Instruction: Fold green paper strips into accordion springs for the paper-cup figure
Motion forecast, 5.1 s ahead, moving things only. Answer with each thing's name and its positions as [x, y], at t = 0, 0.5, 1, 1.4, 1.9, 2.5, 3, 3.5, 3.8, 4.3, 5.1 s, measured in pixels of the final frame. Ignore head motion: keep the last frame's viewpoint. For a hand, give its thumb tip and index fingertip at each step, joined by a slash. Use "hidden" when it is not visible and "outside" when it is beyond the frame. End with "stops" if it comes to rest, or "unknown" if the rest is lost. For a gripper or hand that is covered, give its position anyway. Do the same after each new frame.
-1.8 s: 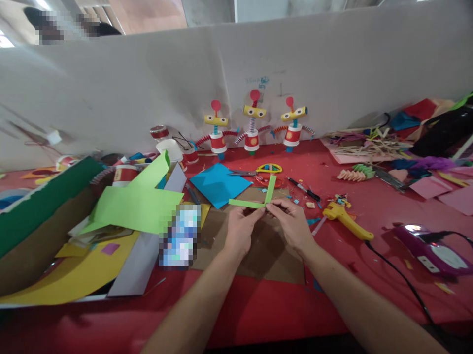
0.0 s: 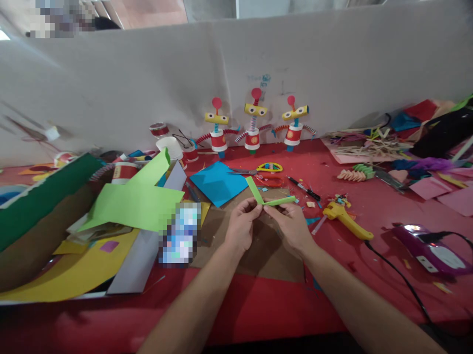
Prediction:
left hand: [266, 204]/[264, 199] [268, 208]/[266, 205] [260, 209]/[257, 201] [263, 210]/[259, 206] [265, 206]/[259, 198] [263, 206]/[258, 211] [271, 208]/[265, 204] [267, 206]/[262, 201] [266, 208]/[260, 205] [268, 208]/[261, 205] [262, 201]/[255, 199]
right hand: [266, 206]/[262, 200] [272, 201]/[269, 209] [260, 214]/[261, 206] [263, 212]/[264, 214] [264, 207]/[257, 200] [268, 203]/[264, 205] [271, 201]/[269, 208] [268, 204]/[266, 204] [270, 204]/[270, 203] [269, 206]/[268, 203] [266, 207]/[263, 198]

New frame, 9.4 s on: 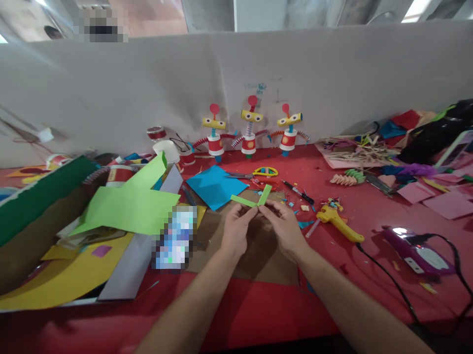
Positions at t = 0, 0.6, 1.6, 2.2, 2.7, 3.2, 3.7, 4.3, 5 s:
right hand: [261, 208]/[259, 203] [263, 209]/[260, 203] [260, 209]/[257, 209] [263, 206]/[261, 211] [261, 209]/[261, 211] [259, 214]/[259, 209] [261, 210]/[261, 208] [261, 212]/[259, 210] [262, 208]/[260, 216]

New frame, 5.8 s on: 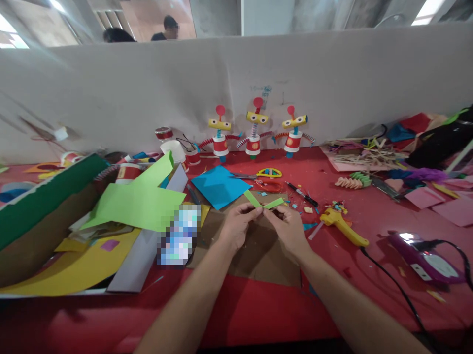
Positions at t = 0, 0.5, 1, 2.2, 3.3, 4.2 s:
right hand: [266, 210]/[264, 214] [260, 215]/[258, 206] [261, 214]/[259, 208] [267, 209]/[263, 209] stops

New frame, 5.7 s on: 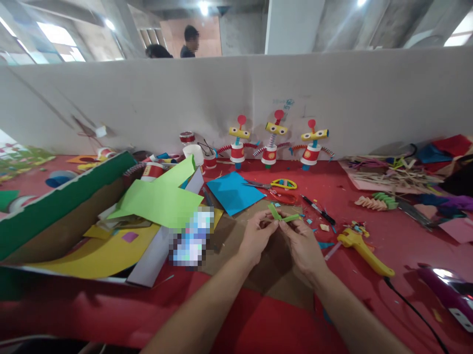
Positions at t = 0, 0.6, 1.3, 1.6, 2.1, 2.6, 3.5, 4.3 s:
left hand: [281, 222]/[280, 212] [284, 227]/[286, 216] [284, 225]/[285, 221] [282, 224]/[283, 224] [282, 222]/[283, 223] [280, 220]/[280, 220] [282, 221]/[279, 218] [278, 217]/[276, 211]
right hand: [281, 221]/[277, 213] [283, 220]/[280, 220] [284, 220]/[286, 219] [283, 220]/[283, 223] [284, 218]/[282, 222] [283, 218]/[280, 219] [281, 221]/[281, 220] [282, 220]/[278, 217]

